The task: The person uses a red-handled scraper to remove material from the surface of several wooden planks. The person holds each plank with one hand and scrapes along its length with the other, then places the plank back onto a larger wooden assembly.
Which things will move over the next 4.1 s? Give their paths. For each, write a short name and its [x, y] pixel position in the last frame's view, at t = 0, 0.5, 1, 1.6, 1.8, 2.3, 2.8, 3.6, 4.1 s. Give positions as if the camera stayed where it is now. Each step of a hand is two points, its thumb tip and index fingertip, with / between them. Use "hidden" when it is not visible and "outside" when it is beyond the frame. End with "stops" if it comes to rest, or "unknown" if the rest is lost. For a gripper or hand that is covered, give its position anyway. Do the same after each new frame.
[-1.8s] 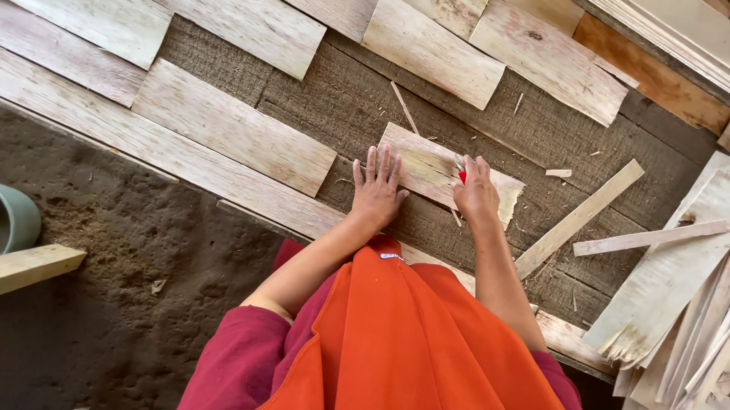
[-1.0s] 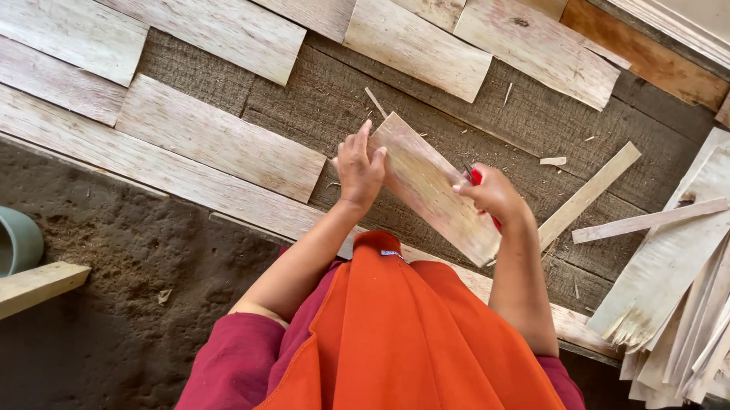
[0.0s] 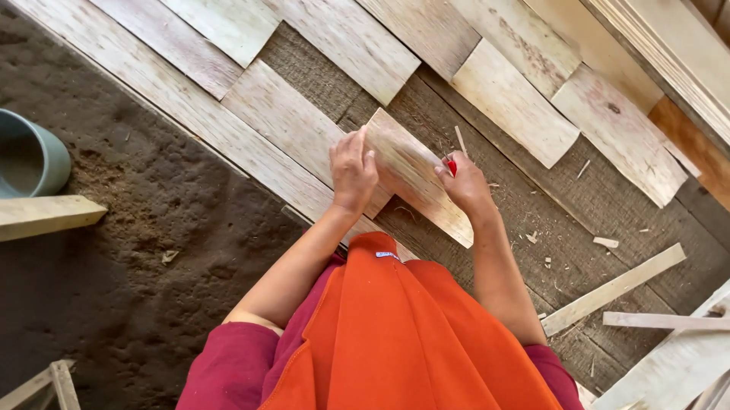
red-handled knife: [451, 166] [445, 159] [445, 158] [446, 157] [445, 157] [446, 156] [445, 156] [470, 131] [376, 143]
short pale veneer plank with a yellowish streak: [420, 175] [419, 166] [419, 165] [419, 166] [418, 166] [419, 165] [420, 164] stops
left hand: [369, 153]/[366, 128] [375, 157]/[369, 130] [386, 165]/[373, 135] [387, 163]/[375, 135] [385, 166]/[371, 138] [387, 171]/[373, 144] [389, 173]/[374, 144] [387, 174]/[369, 151] [378, 170]/[363, 148]
right hand: [436, 176]/[441, 168] [428, 165]/[443, 157] [430, 163]/[445, 155] [432, 163]/[447, 158] [432, 163]/[447, 158] [432, 162]/[449, 157] [433, 162]/[448, 157] [463, 134]/[461, 128] [374, 149]/[382, 150]

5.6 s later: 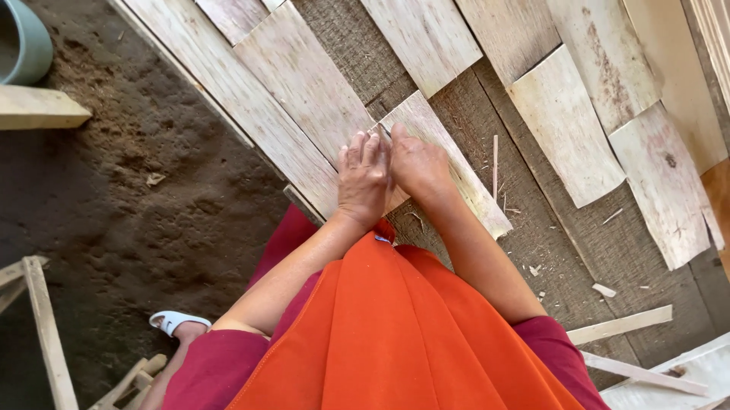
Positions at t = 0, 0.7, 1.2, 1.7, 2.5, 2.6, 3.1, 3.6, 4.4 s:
red-handled knife: [389, 134] [388, 134] [390, 135] [387, 133] [400, 153] [400, 154] [409, 165] [420, 176] [422, 180]
short pale veneer plank with a yellowish streak: [447, 169] [444, 165] [445, 166] [443, 163] [433, 164] [434, 164] [433, 165] stops
left hand: [391, 174]/[383, 146] [390, 173]/[381, 140] [384, 175]/[378, 145] [387, 173]/[379, 144] [398, 173]/[378, 144] [400, 173]/[378, 144] [400, 173]/[378, 144] [401, 173]/[377, 142] [410, 187]/[397, 136]
right hand: [388, 145]/[395, 146] [390, 146]/[396, 145] [389, 144]/[397, 144] [384, 146]/[396, 143] [401, 164]/[406, 168] [403, 163]/[406, 169] [415, 176]/[417, 181] [421, 188]/[427, 186] [429, 197]/[432, 182]

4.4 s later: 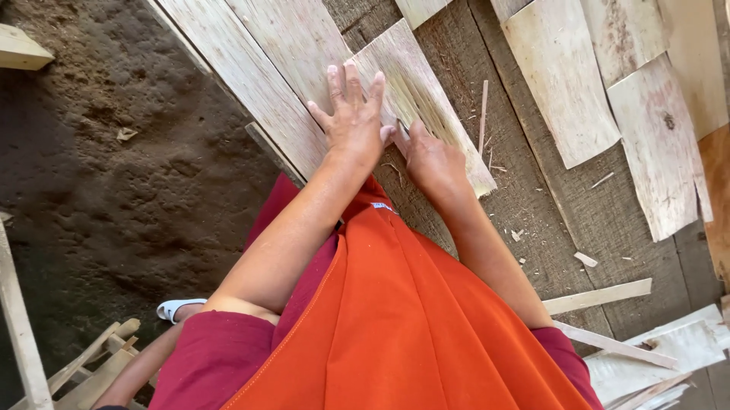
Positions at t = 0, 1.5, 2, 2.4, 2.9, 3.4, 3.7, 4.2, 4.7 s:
red-handled knife: [405, 130] [410, 132] [408, 130] [414, 139] [424, 154] [431, 163] [429, 165] [434, 169] [442, 184]
left hand: [390, 133]/[379, 74] [395, 129]/[380, 72] [399, 131]/[377, 70] [401, 136]/[378, 71] [401, 138]/[378, 70] [404, 139]/[377, 71] [368, 144]/[400, 85] [419, 149]/[409, 87] [417, 150]/[410, 85]
right hand: [411, 148]/[416, 133] [415, 144]/[422, 142] [405, 140]/[418, 144] [433, 157]/[426, 154] [443, 170]/[436, 169] [449, 182]/[441, 181] [445, 186]/[438, 177] [448, 186]/[444, 185] [458, 201]/[451, 195]

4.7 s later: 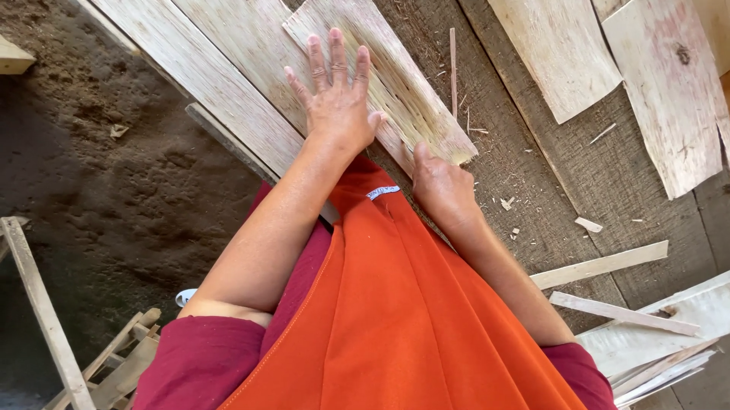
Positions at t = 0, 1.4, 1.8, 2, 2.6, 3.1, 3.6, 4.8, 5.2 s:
red-handled knife: [412, 155] [445, 188] [461, 172] [433, 120] [489, 130] [478, 183] [492, 202] [480, 141] [449, 115]
short pale veneer plank with a yellowish streak: [381, 84] [384, 86] [380, 76] [377, 77] [415, 71] [431, 135] [443, 167] [454, 181] [453, 181]
left hand: [381, 118]/[363, 44] [385, 112]/[365, 40] [382, 113]/[359, 37] [383, 117]/[353, 35] [387, 71]/outside [417, 117]/[420, 105] [415, 141]/[406, 127] [434, 150]/[422, 123] [429, 168]/[430, 110]
right hand: [430, 172]/[422, 166] [462, 213]/[456, 206] [446, 169]/[461, 178] [416, 122]/[452, 93] [451, 137]/[476, 130] [447, 176]/[460, 178] [462, 200]/[483, 199] [468, 147]/[473, 145] [440, 123]/[451, 121]

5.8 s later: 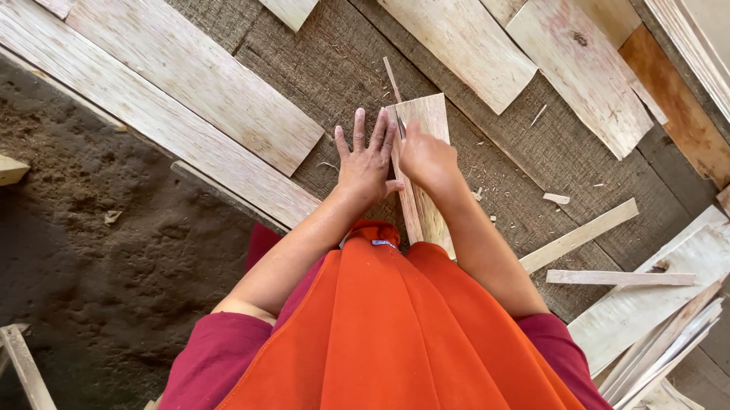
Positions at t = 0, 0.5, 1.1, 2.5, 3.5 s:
red-handled knife: [403, 130] [424, 193] [468, 184] [278, 38] [273, 42]
short pale veneer plank with a yellowish streak: [428, 179] [435, 177] [457, 167] [228, 8] [227, 7]
narrow pale veneer strip: hidden [406, 177] [410, 190] [383, 163] [383, 163]
left hand: [402, 191]/[391, 125] [400, 187]/[403, 129] [409, 187]/[408, 133] [199, 29]/outside [209, 28]/outside
right hand: [400, 143]/[410, 140] [421, 204]/[427, 205] [443, 198]/[475, 171] [264, 76]/[279, 30] [253, 78]/[274, 21]

